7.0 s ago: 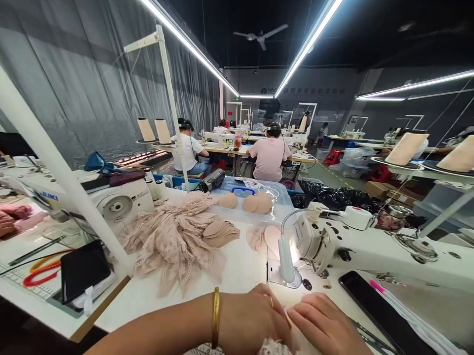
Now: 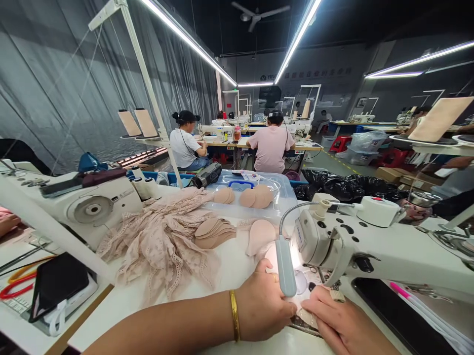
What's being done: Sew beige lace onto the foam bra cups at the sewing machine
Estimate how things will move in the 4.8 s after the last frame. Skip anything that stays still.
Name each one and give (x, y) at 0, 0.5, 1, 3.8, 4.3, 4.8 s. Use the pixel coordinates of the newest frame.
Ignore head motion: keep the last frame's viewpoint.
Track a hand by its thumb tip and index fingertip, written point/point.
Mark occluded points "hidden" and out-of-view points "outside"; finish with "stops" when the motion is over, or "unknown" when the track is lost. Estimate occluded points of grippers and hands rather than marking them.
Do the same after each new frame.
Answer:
lace-covered beige bra cup: (298, 286) (280, 253) (270, 253) (238, 302) (248, 305) (254, 302)
beige foam cup with lace edging: (261, 237) (261, 237) (251, 239) hidden hidden hidden
dark metal thread snips: hidden hidden hidden outside (269, 351) (333, 338)
right hand: (316, 310)/(307, 319) (310, 297)/(296, 288) (309, 298)/(297, 288) outside/(301, 345) outside/(266, 345) outside/(335, 330)

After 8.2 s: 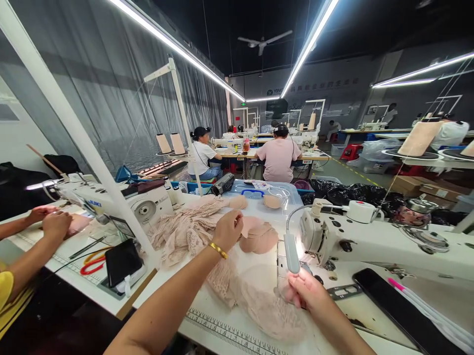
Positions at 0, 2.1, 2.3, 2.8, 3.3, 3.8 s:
beige lace piece: (270, 312) (286, 269) (292, 271) (292, 271) (284, 261) (281, 259)
left hand: (241, 222)/(244, 223) (290, 292)/(279, 291) (290, 289)/(282, 288) (292, 294)/(286, 289) (295, 286)/(291, 282) (297, 280)/(292, 278)

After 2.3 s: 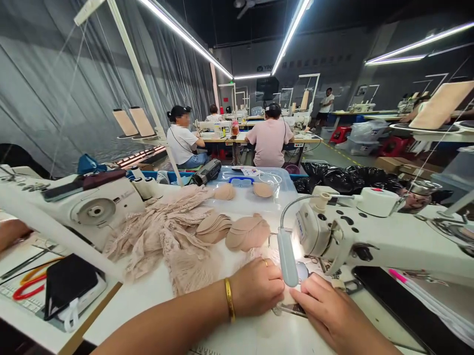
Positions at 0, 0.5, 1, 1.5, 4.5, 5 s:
beige lace piece: (285, 271) (284, 271) (275, 260) (272, 257) (250, 301) (251, 312)
single beige foam bra cup: hidden hidden hidden hidden (286, 340) (290, 354)
left hand: (283, 294)/(274, 292) (285, 299)/(278, 292) (288, 289)/(283, 284) (290, 281)/(284, 279) (265, 305)/(263, 290) (286, 317)/(292, 308)
right hand: (308, 300)/(290, 296) (305, 298)/(293, 298) (307, 289)/(293, 284) (310, 288)/(294, 281) unknown

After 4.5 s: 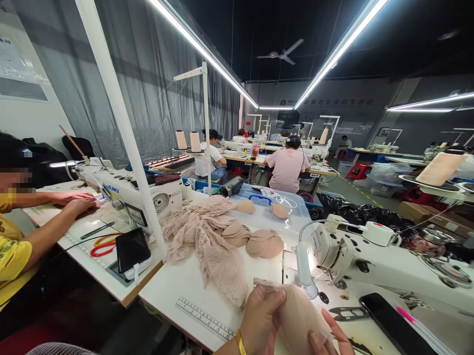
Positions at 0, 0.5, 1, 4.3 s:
beige lace piece: (273, 289) (276, 292) (306, 324) (309, 313)
single beige foam bra cup: (300, 320) (304, 322) (306, 330) (311, 305)
left hand: (286, 289)/(282, 286) (304, 294)/(306, 297) (310, 344)/(284, 336) (286, 289)/(291, 291)

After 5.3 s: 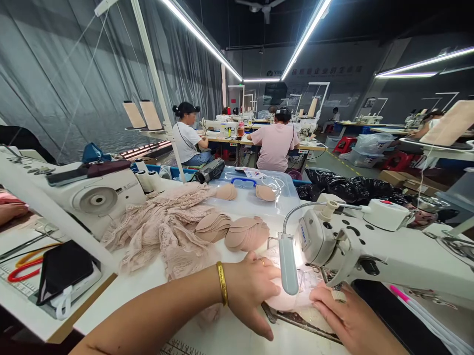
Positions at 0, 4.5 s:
beige lace piece: (298, 294) (291, 281)
single beige foam bra cup: (301, 294) (294, 281)
left hand: (269, 336)/(267, 300) (283, 303)/(274, 302)
right hand: (319, 299)/(314, 305) (312, 305)/(298, 307)

